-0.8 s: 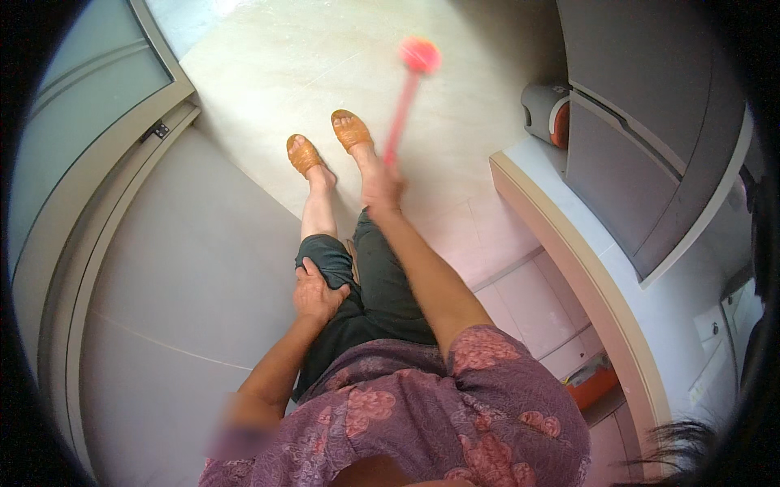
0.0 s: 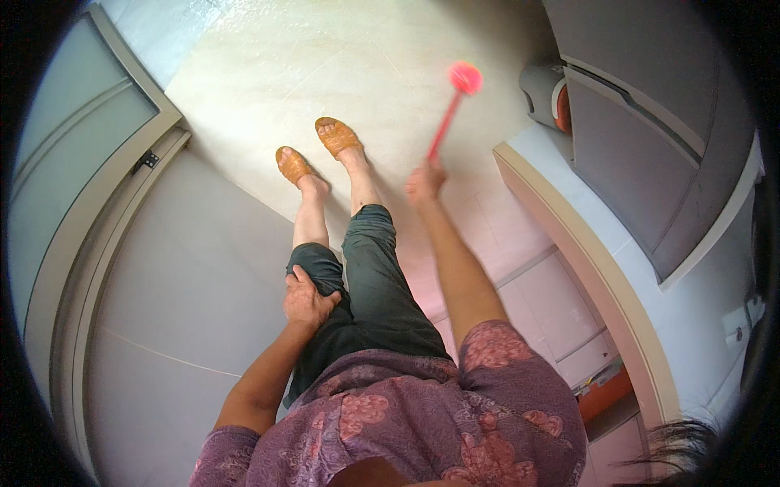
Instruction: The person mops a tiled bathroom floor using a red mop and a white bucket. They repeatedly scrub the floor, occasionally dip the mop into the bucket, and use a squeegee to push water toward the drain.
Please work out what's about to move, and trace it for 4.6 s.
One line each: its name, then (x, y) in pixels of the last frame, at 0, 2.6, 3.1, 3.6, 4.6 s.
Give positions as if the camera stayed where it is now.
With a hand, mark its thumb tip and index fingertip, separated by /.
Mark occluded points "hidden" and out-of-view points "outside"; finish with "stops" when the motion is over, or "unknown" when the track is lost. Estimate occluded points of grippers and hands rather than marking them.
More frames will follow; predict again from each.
red long-handled scrub brush: (450, 113) (318, 35) (324, 37) (386, 205) (370, 44)
right hand: (423, 152)/(423, 154) (429, 30)/(411, 26) (418, 20)/(411, 14) (424, 168)/(424, 165) outside

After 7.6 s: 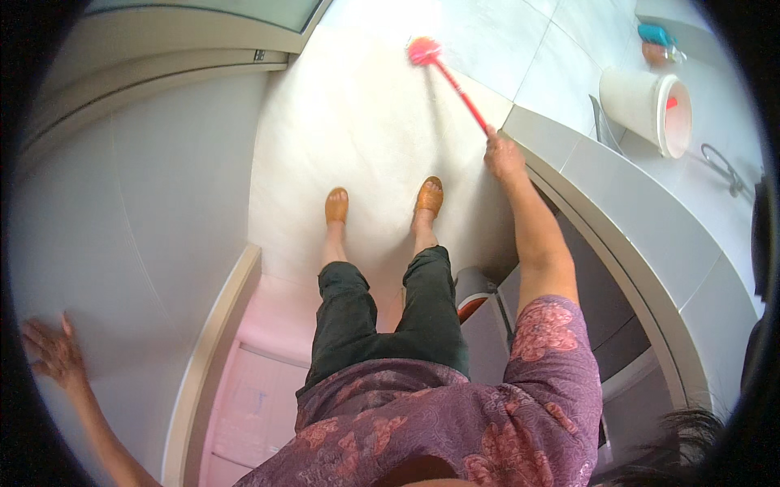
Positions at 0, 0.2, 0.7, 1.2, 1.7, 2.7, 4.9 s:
red long-handled scrub brush: (456, 86) (402, 95) (447, 167) (412, 242) (385, 302) (308, 343) (369, 371)
right hand: (492, 145)/(488, 129) (437, 166)/(433, 148) (444, 228)/(446, 215) (375, 254)/(367, 248) (357, 305)/(352, 302) (307, 332)/(302, 332) (354, 367)/(353, 363)

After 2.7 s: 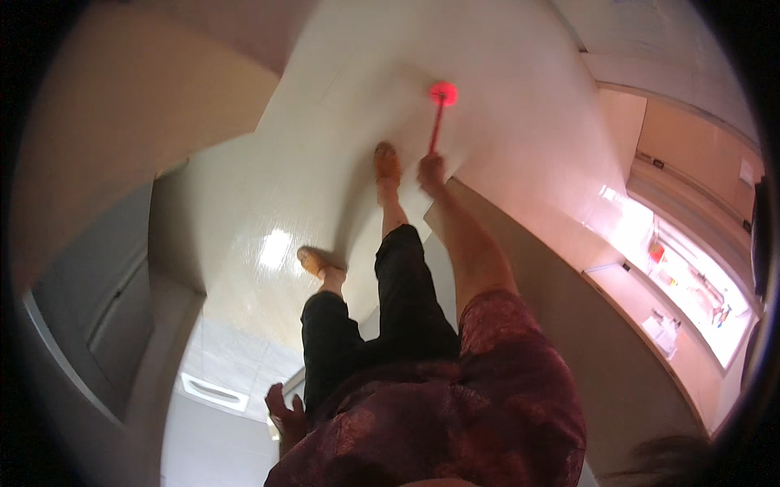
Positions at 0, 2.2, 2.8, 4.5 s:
red long-handled scrub brush: (438, 122) outside outside outside
left hand: (294, 398)/(275, 385) (71, 290)/(30, 294) (129, 363)/(90, 387) (122, 345)/(83, 373)
right hand: (419, 156)/(428, 158) outside outside outside

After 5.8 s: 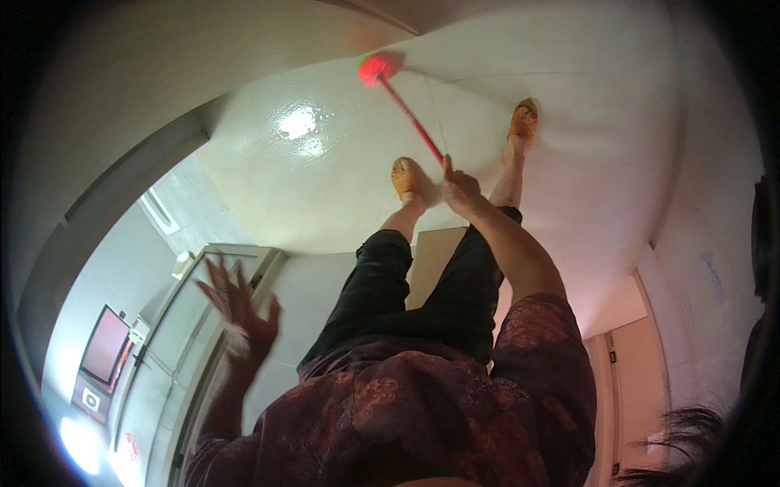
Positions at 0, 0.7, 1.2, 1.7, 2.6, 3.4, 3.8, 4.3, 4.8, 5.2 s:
red long-handled scrub brush: (408, 114) (481, 129) (648, 101) (653, 94) (639, 88) (649, 117) (644, 117) (616, 140) (570, 123) (603, 144)
left hand: (264, 292)/(234, 256) (198, 288)/(151, 260) (278, 194)/(273, 63) (459, 264)/(463, 209) (415, 297)/(411, 255) (430, 273)/(433, 227) (389, 262)/(395, 220) (338, 259)/(339, 220) (368, 257)/(380, 202) (331, 282)/(335, 227)
right hand: (448, 182)/(449, 155) (519, 190)/(513, 167) (640, 151)/(646, 140) (641, 142)/(650, 132) (617, 135)/(625, 126) (621, 154)/(631, 147) (618, 153)/(625, 145) (583, 177)/(590, 172) (536, 177)/(546, 171) (569, 166)/(575, 161)

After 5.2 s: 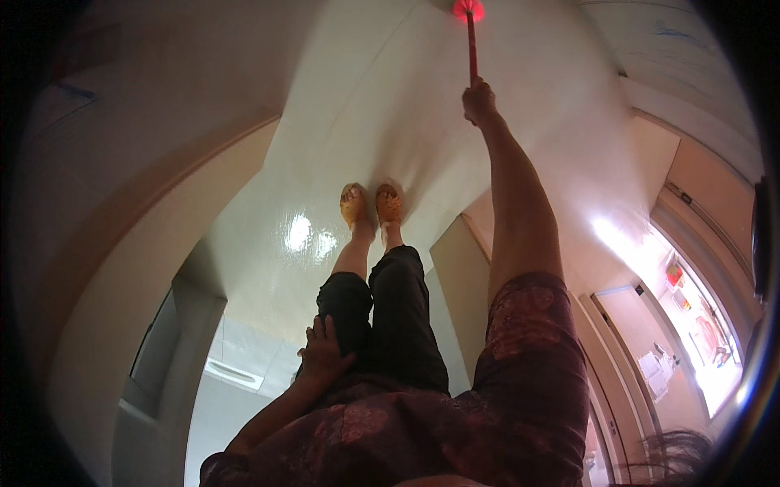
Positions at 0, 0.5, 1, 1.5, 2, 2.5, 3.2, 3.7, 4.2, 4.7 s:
red long-handled scrub brush: (472, 47) (416, 95) (361, 189) (415, 109) (420, 126) (390, 194) (376, 211) (362, 223) (447, 189) (500, 187)
left hand: (354, 356)/(325, 317) (363, 366)/(335, 331) (367, 370)/(341, 339) (359, 381)/(343, 356) (346, 382)/(329, 357) (340, 384)/(322, 359) (348, 387)/(331, 365) (351, 388)/(333, 364) (350, 388)/(333, 364) (345, 391)/(328, 370)
right hand: (466, 97)/(469, 86) (441, 154)/(445, 135) (416, 236)/(411, 217) (428, 173)/(434, 158) (419, 176)/(425, 167) (416, 255)/(419, 242) (407, 269)/(409, 254) (389, 279)/(390, 260) (433, 247)/(439, 231) (482, 224)/(489, 213)

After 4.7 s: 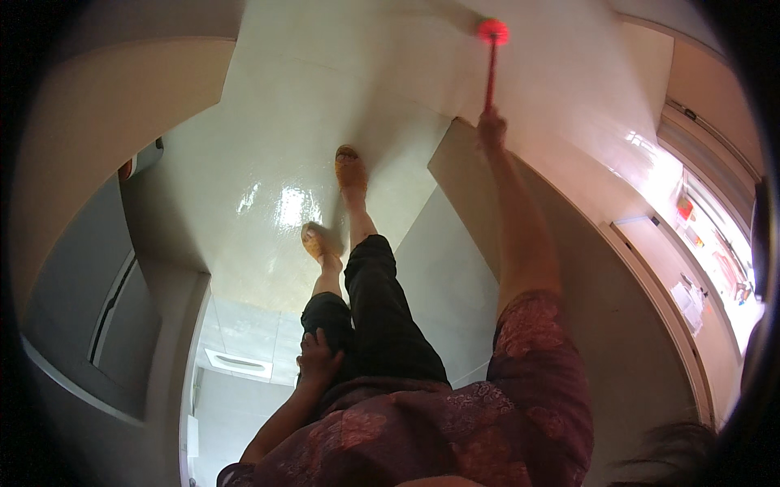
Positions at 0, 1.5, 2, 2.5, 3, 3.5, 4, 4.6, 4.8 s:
red long-handled scrub brush: (491, 72) (393, 143) (283, 205) (285, 267) (256, 202) (214, 219) (248, 295) (272, 299) (262, 313)
left hand: (341, 355)/(317, 330) (339, 365)/(317, 339) (342, 365)/(317, 340) (345, 363)/(321, 339) (346, 362)/(320, 341) (342, 358)/(318, 339) (334, 347)/(316, 333) (334, 329)/(334, 330) (333, 334)/(335, 332)
right hand: (479, 116)/(485, 106) (391, 194)/(398, 179) (338, 241)/(332, 226) (331, 284)/(330, 270) (298, 234)/(312, 233) (251, 241)/(266, 239) (269, 297)/(280, 290) (298, 302)/(304, 304) (283, 310)/(289, 311)

